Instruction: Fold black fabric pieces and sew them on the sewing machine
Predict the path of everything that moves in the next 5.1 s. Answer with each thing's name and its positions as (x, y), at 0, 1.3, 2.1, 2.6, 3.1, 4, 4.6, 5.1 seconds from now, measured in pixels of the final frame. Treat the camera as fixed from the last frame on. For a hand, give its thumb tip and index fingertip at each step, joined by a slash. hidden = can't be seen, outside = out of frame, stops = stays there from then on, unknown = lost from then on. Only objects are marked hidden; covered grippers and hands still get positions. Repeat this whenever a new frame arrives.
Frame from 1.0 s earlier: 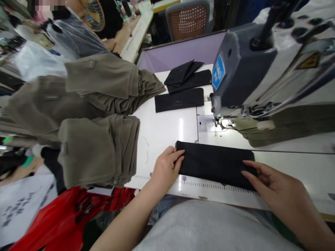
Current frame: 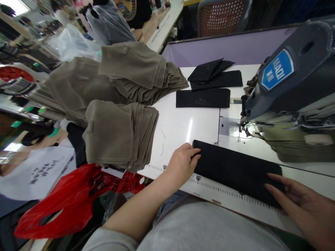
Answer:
black fabric piece: (236, 172) (232, 167) (228, 124) (228, 118) (229, 114) (230, 117) (228, 102) (226, 100)
left hand: (199, 154)/(202, 151) (214, 172)/(209, 143) (239, 144)/(234, 126) (239, 138)/(235, 121) (239, 137)/(234, 123) (240, 147)/(237, 145) (237, 134)/(237, 132) (236, 132)/(236, 130)
right hand: (266, 186)/(269, 179) (238, 185)/(243, 160) (249, 152)/(243, 144) (248, 149)/(243, 141) (248, 148)/(242, 139) (248, 154)/(243, 148) (247, 146)/(244, 138) (247, 146)/(243, 138)

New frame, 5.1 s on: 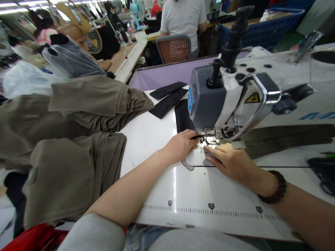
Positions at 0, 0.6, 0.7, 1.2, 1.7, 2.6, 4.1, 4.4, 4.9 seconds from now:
black fabric piece: (185, 117) (173, 151) (172, 151) (173, 151) (174, 150) (171, 135) (190, 165) (190, 145) (191, 137)
left hand: (198, 145)/(200, 142) (202, 161)/(200, 156) (203, 162)/(201, 156) (205, 165)/(202, 159) (204, 166)/(202, 164) (199, 144)/(200, 142) (179, 160)/(182, 145) (200, 167)/(200, 150) (200, 154)/(201, 140)
right hand: (208, 157)/(205, 149) (210, 157)/(205, 148) (211, 156)/(205, 148) (212, 166)/(207, 162) (211, 169)/(208, 164) (208, 161)/(205, 151) (213, 162)/(208, 157) (214, 167)/(209, 162) (212, 162)/(208, 155)

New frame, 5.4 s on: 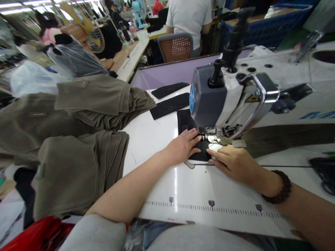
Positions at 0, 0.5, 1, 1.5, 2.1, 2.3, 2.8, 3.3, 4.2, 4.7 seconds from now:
black fabric piece: (192, 134) (191, 132) (191, 132) (192, 136) (191, 133) (191, 131) (186, 120) (186, 117) (174, 151) (176, 153)
left hand: (201, 152)/(202, 138) (201, 151)/(202, 137) (200, 149)/(200, 137) (200, 161)/(201, 154) (202, 163)/(206, 160) (202, 161)/(206, 157) (201, 147)/(202, 145) (199, 145)/(202, 141) (203, 169)/(200, 158) (205, 172)/(206, 166)
right hand: (212, 160)/(208, 153) (211, 160)/(208, 152) (212, 158)/(207, 151) (223, 159)/(213, 158) (217, 164)/(210, 161) (217, 162)/(209, 159) (216, 155)/(205, 147) (216, 156)/(205, 147) (215, 156)/(206, 149) (218, 168)/(212, 168)

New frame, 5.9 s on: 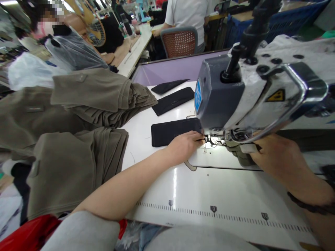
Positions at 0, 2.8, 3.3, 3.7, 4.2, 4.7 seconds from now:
black fabric piece: (175, 131) (182, 111) stops
olive fabric piece with label: hidden (263, 216) (217, 205) (195, 193) (200, 202) hidden
right hand: (247, 141)/(243, 143) outside outside/(198, 243) outside/(187, 229) (256, 244)/(229, 229) (241, 190)/(241, 191)

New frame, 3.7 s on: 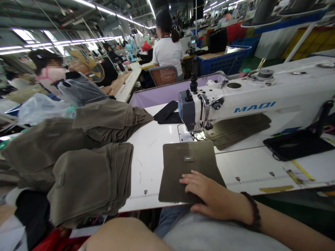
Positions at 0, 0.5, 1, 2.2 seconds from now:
olive fabric piece with label: (189, 171) (195, 180) hidden hidden
right hand: (194, 212)/(187, 196) (234, 196)/(216, 192) (218, 162)/(220, 166) (213, 163)/(213, 162)

